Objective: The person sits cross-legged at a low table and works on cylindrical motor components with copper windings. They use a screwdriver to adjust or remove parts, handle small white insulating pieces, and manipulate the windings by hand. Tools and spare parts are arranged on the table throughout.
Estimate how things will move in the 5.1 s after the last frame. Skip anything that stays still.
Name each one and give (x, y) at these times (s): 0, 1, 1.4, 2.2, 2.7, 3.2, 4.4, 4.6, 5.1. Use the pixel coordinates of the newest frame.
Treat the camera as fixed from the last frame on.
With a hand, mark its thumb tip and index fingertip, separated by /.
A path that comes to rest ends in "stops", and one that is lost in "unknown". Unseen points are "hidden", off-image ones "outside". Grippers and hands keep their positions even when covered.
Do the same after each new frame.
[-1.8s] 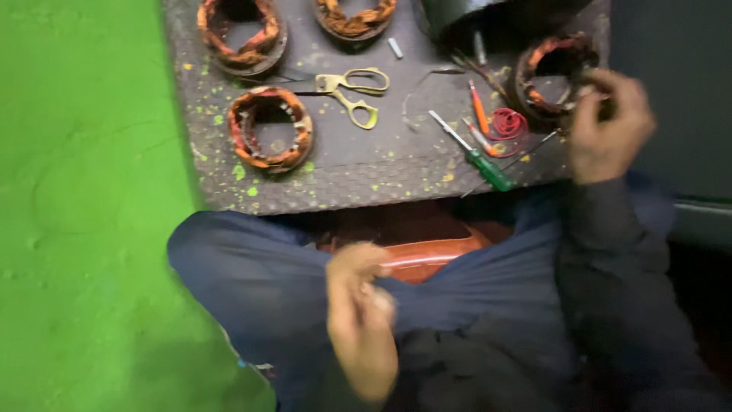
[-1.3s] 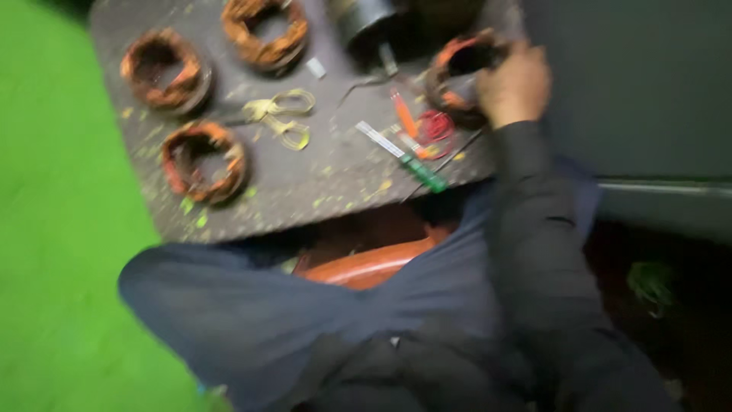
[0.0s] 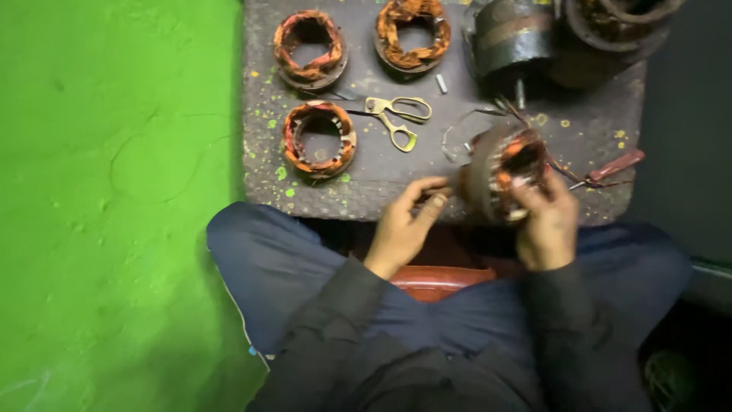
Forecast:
stator ring with dark copper windings and cream wrap: (506, 174) (415, 199) (416, 198) (425, 198) (424, 196) (424, 199) (429, 184) (431, 184) (430, 190)
left hand: (438, 201)/(441, 190) (389, 181)/(404, 179) (397, 178)/(411, 176) (397, 173)/(411, 174) (394, 172)/(409, 174) (396, 174)/(410, 175) (430, 194)/(406, 169) (431, 193)/(402, 164) (394, 198)/(403, 175)
right hand: (517, 185)/(521, 171) (428, 193)/(438, 176) (437, 191)/(444, 173) (455, 163)/(456, 142) (534, 141)/(532, 138) (457, 168)/(455, 161) (606, 157)/(649, 114) (600, 155)/(627, 119) (476, 190)/(473, 167)

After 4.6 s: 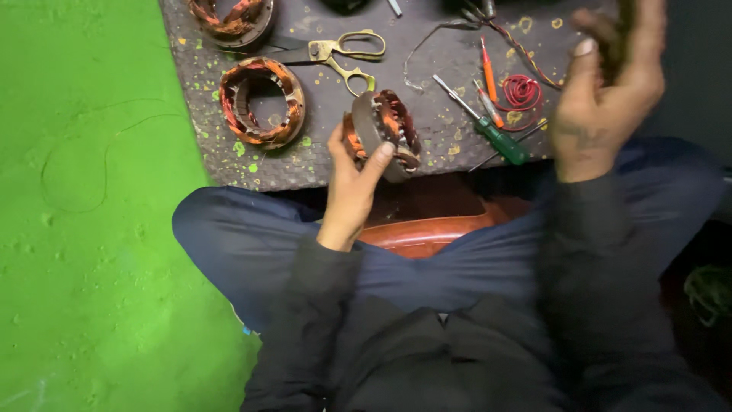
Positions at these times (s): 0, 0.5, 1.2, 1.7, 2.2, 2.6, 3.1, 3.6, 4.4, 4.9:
stator ring with dark copper windings and cream wrap: (383, 136) (379, 145) (381, 154) (385, 154) (387, 154) (395, 157) (391, 142) (388, 140) (385, 149) (377, 183)
left hand: (384, 147)/(352, 116) (338, 162)/(348, 132) (325, 180)/(346, 164) (330, 181)/(354, 151) (337, 183)/(356, 125) (350, 185)/(357, 119) (354, 177)/(357, 120) (340, 176)/(357, 128) (319, 173)/(357, 162) (285, 188)/(343, 204)
right hand: (582, 65)/(613, 9) (438, 134)/(433, 105) (486, 128)/(485, 125) (510, 166)/(503, 156) (519, 124)/(497, 137) (464, 156)/(455, 126) (462, 130)/(459, 113) (544, 75)/(538, 74) (563, 80)/(563, 67) (564, 87)/(561, 68)

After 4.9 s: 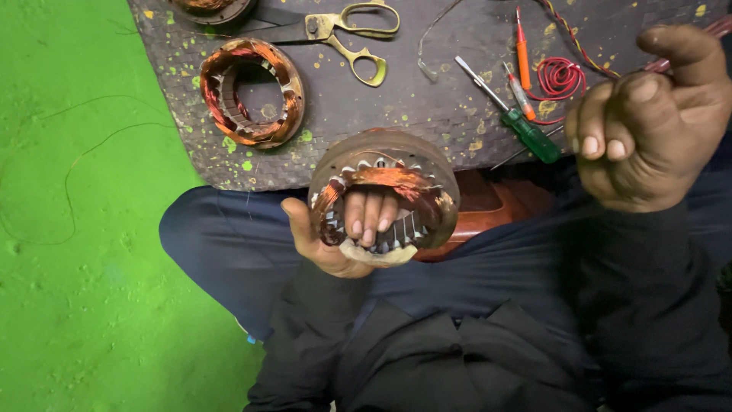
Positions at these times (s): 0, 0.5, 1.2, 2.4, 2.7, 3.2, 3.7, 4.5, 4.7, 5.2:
stator ring with dark copper windings and cream wrap: (384, 197) (372, 191) (363, 150) (358, 143) (361, 152) (371, 170) (374, 172) (400, 182) (393, 176) (377, 172)
left hand: (276, 206)/(345, 226) (266, 199)/(335, 219) (261, 192)/(331, 164) (262, 202)/(325, 149) (265, 202)/(331, 167) (312, 214)/(342, 165) (308, 201)/(348, 194) (348, 206)/(361, 136) (335, 201)/(356, 139) (310, 196)/(344, 189)
right hand: (646, 87)/(644, 54) (627, 83)/(606, 65) (429, 191)/(424, 147) (422, 186)/(432, 177) (460, 153)/(470, 146) (414, 156)/(424, 137) (399, 183)/(396, 153) (460, 127)/(462, 124) (496, 116)/(496, 108) (497, 159)/(497, 147)

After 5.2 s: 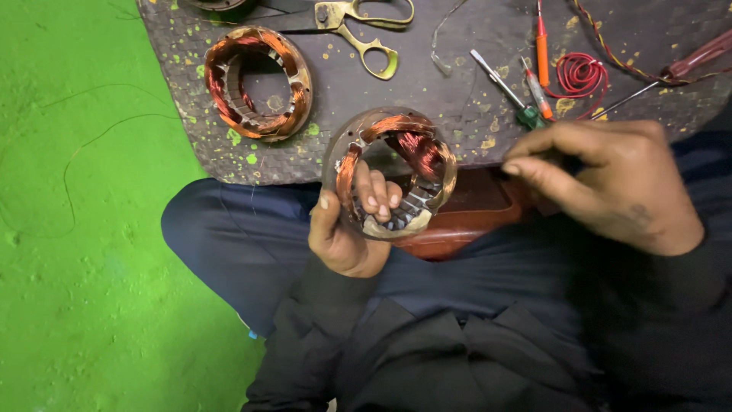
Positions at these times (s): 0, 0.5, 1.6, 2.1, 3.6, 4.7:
stator ring with dark copper windings and cream wrap: (390, 173) (388, 145) (400, 133) (393, 119) (402, 109) (407, 108)
green-handled screwdriver: (523, 108) (523, 108) (523, 108) (523, 108) (528, 89) (474, 87)
left hand: (321, 197)/(356, 189) (337, 182)/(350, 124) (395, 135)/(370, 95) (366, 99)/(359, 76) (380, 77)/(368, 58) (408, 85)/(370, 61)
right hand: (516, 161)/(516, 148) (573, 95)/(566, 95) (430, 119)/(426, 93) (426, 100)/(432, 84) (506, 84)/(523, 68) (439, 74)/(454, 74)

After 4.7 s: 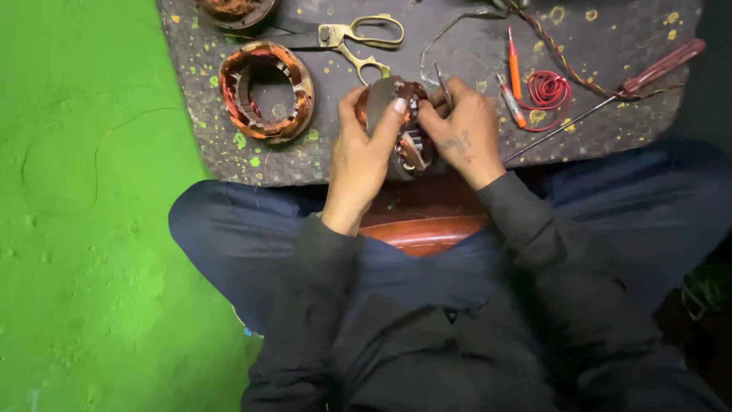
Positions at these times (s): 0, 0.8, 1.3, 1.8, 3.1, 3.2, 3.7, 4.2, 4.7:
green-handled screwdriver: (453, 112) (498, 146) (489, 128) (487, 130) (488, 128) (473, 128) (520, 125) (483, 153) (462, 147)
left hand: (399, 104)/(367, 88) (395, 101)/(367, 87) (395, 100)/(369, 87) (395, 101)/(367, 88) (395, 106)/(374, 87) (399, 107)/(376, 86) (389, 107)/(375, 86) (372, 110)/(367, 85) (387, 117)/(379, 89)
right hand: (424, 102)/(437, 103) (458, 123)/(465, 122) (441, 116)/(449, 111) (441, 118)/(447, 115) (445, 136)/(441, 109) (438, 137)/(425, 113) (474, 100)/(480, 90) (430, 138)/(455, 119) (418, 136)/(432, 109)

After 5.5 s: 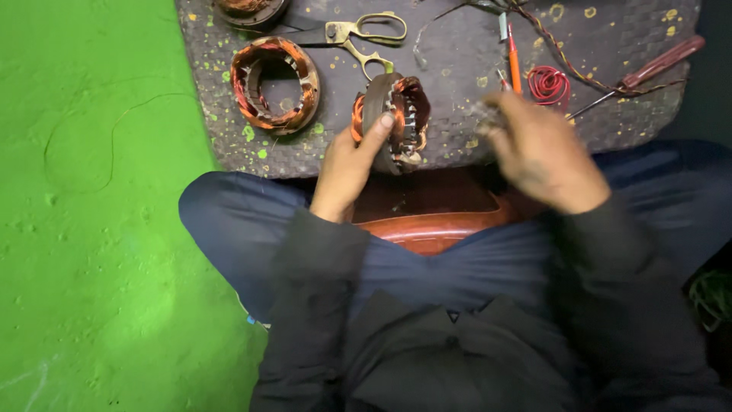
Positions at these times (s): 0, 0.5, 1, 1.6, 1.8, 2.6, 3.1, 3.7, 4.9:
green-handled screwdriver: (528, 147) (489, 142) (485, 150) (478, 150) (480, 152) (479, 165) (473, 167) (472, 154) (490, 101)
right hand: (486, 131)/(488, 102) (465, 144)/(431, 109) (461, 148)/(425, 122) (449, 149)/(423, 125) (448, 147)/(423, 123) (442, 157)/(424, 124) (440, 155)/(421, 129) (440, 147)/(422, 126) (470, 88)/(463, 64)

